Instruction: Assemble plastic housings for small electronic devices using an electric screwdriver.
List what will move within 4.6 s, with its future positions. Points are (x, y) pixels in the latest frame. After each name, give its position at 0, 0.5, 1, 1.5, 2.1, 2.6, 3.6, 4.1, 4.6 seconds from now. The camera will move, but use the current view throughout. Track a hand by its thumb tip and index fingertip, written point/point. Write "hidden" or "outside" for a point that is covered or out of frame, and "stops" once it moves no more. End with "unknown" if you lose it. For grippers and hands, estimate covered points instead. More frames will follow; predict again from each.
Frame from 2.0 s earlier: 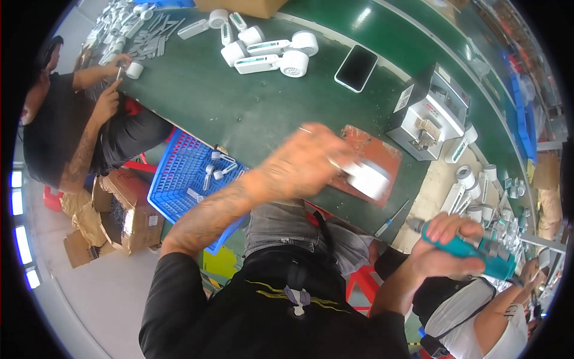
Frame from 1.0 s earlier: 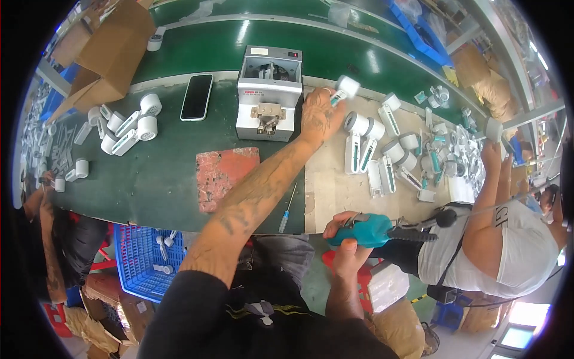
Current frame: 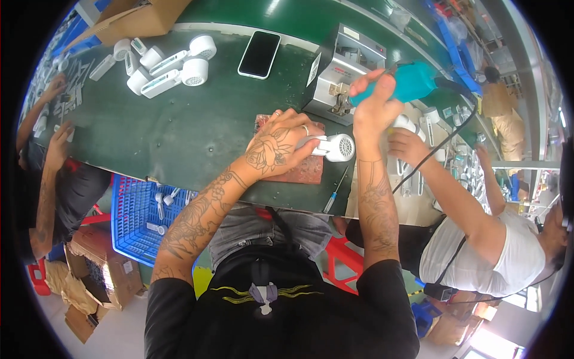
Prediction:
teal electric screwdriver: (396, 85) (392, 106) (384, 110) (397, 81) (393, 120) (386, 125) (405, 221) (406, 227) (422, 128)
white handheld fan housing: (327, 146) (325, 145) (323, 145) (327, 146) (323, 145) (323, 144) (125, 119) (125, 119) hidden
white handheld fan housing: (400, 139) (400, 139) (400, 139) (400, 139) (400, 139) (400, 139) (400, 139) (386, 132) (334, 150)
left hand: (314, 142)/(319, 134) (314, 142)/(318, 134) (313, 143)/(318, 132) (314, 143)/(318, 133) (313, 143)/(318, 132) (314, 143)/(318, 131) (362, 156)/(347, 138) (379, 142)/(368, 126) (312, 147)/(314, 138)
right hand: (390, 72)/(369, 73) (389, 100)/(358, 93) (374, 102)/(351, 105) (385, 66)/(370, 68) (389, 114)/(361, 108) (375, 121)/(353, 121) (400, 234)/(378, 200) (400, 240)/(381, 207) (426, 125)/(396, 105)

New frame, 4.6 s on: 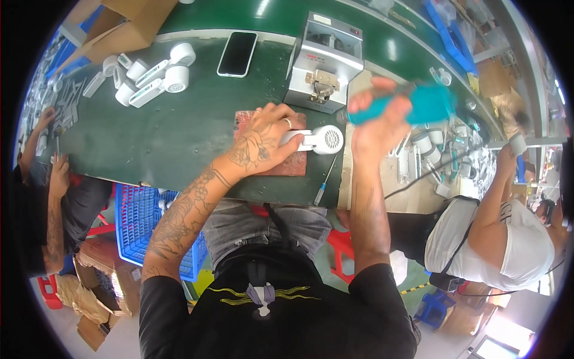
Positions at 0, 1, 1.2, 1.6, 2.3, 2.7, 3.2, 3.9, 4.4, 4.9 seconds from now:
teal electric screwdriver: (404, 106) (360, 85) (357, 87) (367, 78) (381, 88) (364, 106) (367, 117) (394, 196) (401, 208) (409, 148)
white handheld fan housing: (315, 140) (305, 135) (303, 134) (304, 134) (307, 133) (303, 135) (298, 136) (73, 139) stops
white handheld fan housing: (393, 123) (393, 123) (393, 123) (393, 123) (393, 123) (393, 123) (393, 123) (393, 123) (377, 120) (313, 148)
left hand: (295, 139)/(297, 131) (297, 133)/(298, 124) (298, 134)/(298, 125) (298, 134)/(298, 124) (299, 132)/(300, 123) (297, 134)/(299, 125) (297, 148)/(301, 131) (317, 140)/(309, 122) (371, 134)/(359, 120) (301, 145)/(300, 133)
right hand: (406, 101)/(374, 86) (350, 77)/(329, 79) (342, 80)/(325, 87) (350, 65)/(332, 72) (370, 72)/(343, 76) (356, 100)/(333, 99) (377, 118)/(345, 110) (387, 203)/(371, 176) (388, 212)/(381, 190) (422, 152)/(376, 115)

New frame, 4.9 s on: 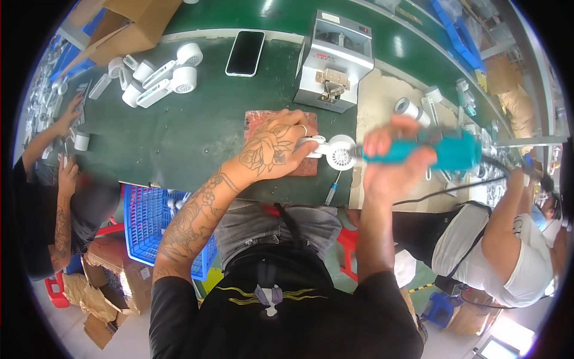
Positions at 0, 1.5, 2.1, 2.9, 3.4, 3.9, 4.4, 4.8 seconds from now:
teal electric screwdriver: (422, 151) (369, 87) (382, 59) (381, 110) (419, 167) (401, 205) (406, 221) (409, 196)
white handheld fan housing: (326, 149) (316, 136) (317, 135) (317, 135) (303, 147) (92, 122) stops
white handheld fan housing: (406, 109) (406, 109) (406, 109) (406, 109) (406, 109) (406, 109) (381, 112) (346, 146)
left hand: (313, 145)/(312, 134) (318, 145)/(311, 123) (309, 141)/(312, 124) (313, 142)/(315, 124) (287, 156)/(301, 135) (135, 118)/(134, 96) (382, 134)/(371, 117) (327, 153)/(330, 139)
right hand: (434, 155)/(389, 117) (357, 79)/(342, 87) (367, 47)/(352, 54) (367, 105)/(347, 107) (447, 187)/(404, 140) (403, 217)/(376, 186) (397, 233)/(380, 199) (409, 208)/(380, 174)

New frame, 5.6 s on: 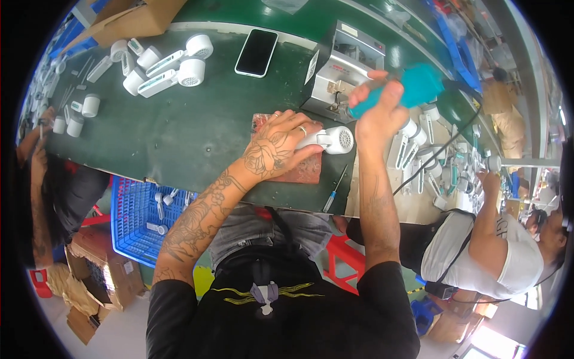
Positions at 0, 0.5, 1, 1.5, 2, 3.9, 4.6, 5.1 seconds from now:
teal electric screwdriver: (399, 92) (387, 106) (389, 98) (380, 87) (401, 81) (390, 181) (386, 219) (413, 215)
white handheld fan housing: (326, 139) (325, 142) (326, 141) (324, 141) (330, 141) (96, 119) stops
left hand: (316, 149)/(320, 126) (319, 150)/(324, 126) (318, 148)/(321, 125) (312, 144)/(321, 127) (317, 147)/(320, 131) (226, 160)/(230, 145) (302, 232)/(299, 224) (343, 118)/(345, 113)
right hand: (398, 79)/(371, 77) (371, 97)/(354, 98) (379, 86)/(360, 88) (368, 76)/(353, 81) (393, 69)/(374, 71) (428, 192)/(379, 159) (434, 234)/(386, 199) (436, 224)/(401, 195)

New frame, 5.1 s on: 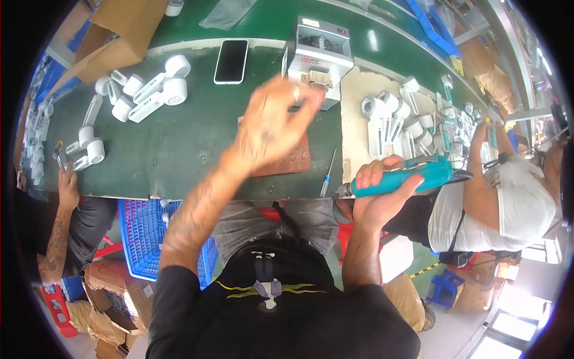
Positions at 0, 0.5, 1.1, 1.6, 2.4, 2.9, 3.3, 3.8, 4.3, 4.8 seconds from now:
teal electric screwdriver: (402, 178) (410, 177) (399, 158) (388, 121) (362, 106) (363, 103) (372, 62) (353, 56) (358, 76) (362, 94)
white handheld fan housing: (373, 120) (370, 118) (321, 136) (316, 141) (312, 143) (311, 140) (308, 137) (306, 127) (306, 128) (308, 132)
left hand: (313, 101)/(314, 96) (385, 130)/(364, 111) (310, 146)/(308, 132) (307, 150)/(303, 139) (304, 153)/(297, 139) (306, 149)/(299, 133) (303, 141)/(299, 125) (302, 137)/(298, 117) (304, 137)/(298, 117) (298, 133)/(295, 126)
right hand: (427, 181)/(386, 161) (403, 180)/(390, 162) (402, 159)/(377, 144) (409, 125)/(358, 99) (363, 108)/(328, 91) (370, 105)/(333, 89) (364, 49)/(344, 52) (344, 49)/(328, 56) (352, 71)/(328, 70) (373, 94)/(330, 78)

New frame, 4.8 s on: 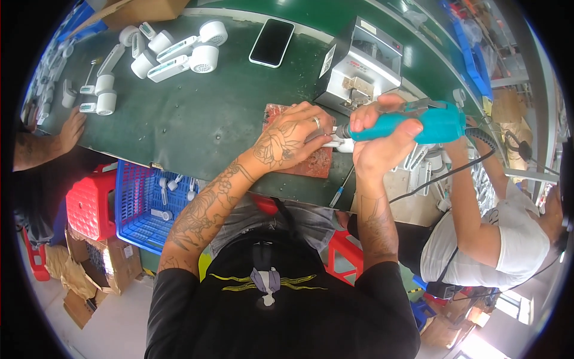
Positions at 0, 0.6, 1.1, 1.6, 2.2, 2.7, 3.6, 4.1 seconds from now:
teal electric screwdriver: (409, 125) (404, 128) (413, 114) (400, 108) (414, 106) (407, 79) (402, 125) (432, 213)
white handheld fan housing: (336, 141) (335, 141) (338, 138) (337, 139) (338, 138) (336, 139) (339, 138) (269, 138)
left hand: (327, 139)/(325, 131) (327, 139)/(325, 131) (328, 143)/(327, 130) (330, 145)/(331, 128) (328, 145)/(332, 126) (323, 140)/(330, 126) (328, 141)/(330, 124) (249, 138)/(261, 123)
right hand: (423, 132)/(379, 96) (410, 137)/(370, 100) (413, 115)/(382, 92) (389, 101)/(371, 97) (407, 90)/(384, 86) (399, 70)/(380, 71) (391, 118)/(368, 117) (452, 230)/(428, 187)

